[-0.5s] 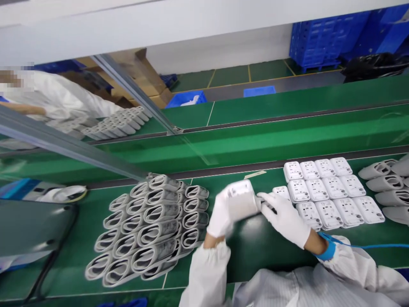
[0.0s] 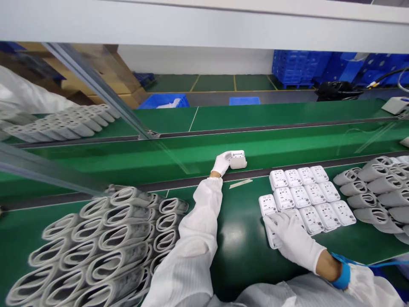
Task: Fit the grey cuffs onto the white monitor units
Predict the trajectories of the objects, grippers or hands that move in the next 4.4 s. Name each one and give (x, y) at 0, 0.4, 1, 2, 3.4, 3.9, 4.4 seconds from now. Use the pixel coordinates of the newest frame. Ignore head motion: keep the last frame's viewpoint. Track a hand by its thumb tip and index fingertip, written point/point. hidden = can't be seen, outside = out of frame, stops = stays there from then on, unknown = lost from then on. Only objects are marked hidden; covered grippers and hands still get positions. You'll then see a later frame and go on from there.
white monitor unit: (275, 230) (270, 219) (223, 252) (222, 226) (275, 237) (295, 172) (287, 164)
grey rolled cuff: (173, 206) (173, 206) (173, 206) (228, 193) hidden (311, 159) (340, 145)
left hand: (233, 147)/(234, 148) (224, 192)/(227, 186) (220, 245)/(222, 223) (230, 226)/(222, 212) (285, 227)/(261, 197) (304, 170)/(296, 154) (276, 146)/(293, 149)
right hand: (280, 238)/(264, 218) (272, 229)/(259, 203) (180, 215)/(164, 210) (223, 204)/(222, 194) unknown

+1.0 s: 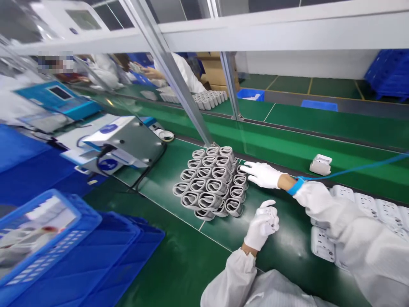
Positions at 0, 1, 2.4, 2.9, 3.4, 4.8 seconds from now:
white monitor unit: (271, 223) (274, 204) (350, 237) (394, 192) (381, 180) (366, 181)
grey rolled cuff: (243, 171) (287, 182) hidden outside outside (386, 187)
left hand: (272, 217)/(274, 203) (280, 209)/(277, 194) (375, 232)/(342, 195) outside/(398, 175) (373, 157)/(396, 168) (383, 157)/(380, 167)
right hand: (251, 179)/(242, 170) (282, 187)/(282, 180) unknown

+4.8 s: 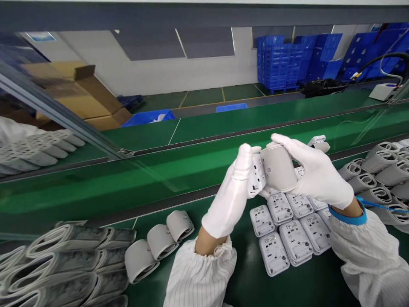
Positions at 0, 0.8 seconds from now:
left hand: (247, 141)/(266, 148) (233, 139)/(272, 152)

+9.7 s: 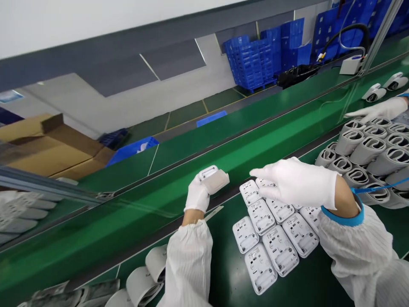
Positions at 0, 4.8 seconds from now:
white monitor unit: (208, 174) (279, 138)
grey rolled cuff: (217, 182) (285, 144)
white monitor unit: (245, 234) (212, 173)
grey rolled cuff: (158, 262) (233, 168)
left hand: (212, 171)/(213, 167) (219, 164)/(214, 167)
right hand: (260, 187)/(251, 175) (229, 193)/(225, 138)

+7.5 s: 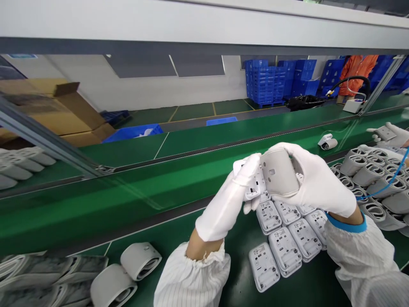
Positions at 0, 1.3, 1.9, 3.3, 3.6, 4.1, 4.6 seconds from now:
white monitor unit: (252, 179) (261, 172) (267, 155) (257, 162) (259, 158) (251, 161) (247, 165)
grey rolled cuff: (280, 172) (284, 175) (291, 162) (255, 187) (259, 180) (250, 183) (246, 185)
left hand: (257, 152)/(268, 182) (277, 163)/(267, 153) (276, 176)/(267, 145) (267, 173)/(267, 159) (265, 166)/(269, 152) (265, 174)/(264, 159) (262, 174)/(263, 159)
right hand: (269, 191)/(268, 153) (278, 178)/(271, 155) (288, 175)/(286, 145) (269, 178)/(264, 175) (269, 171)/(263, 167) (259, 177)/(259, 174) (256, 180)/(254, 176)

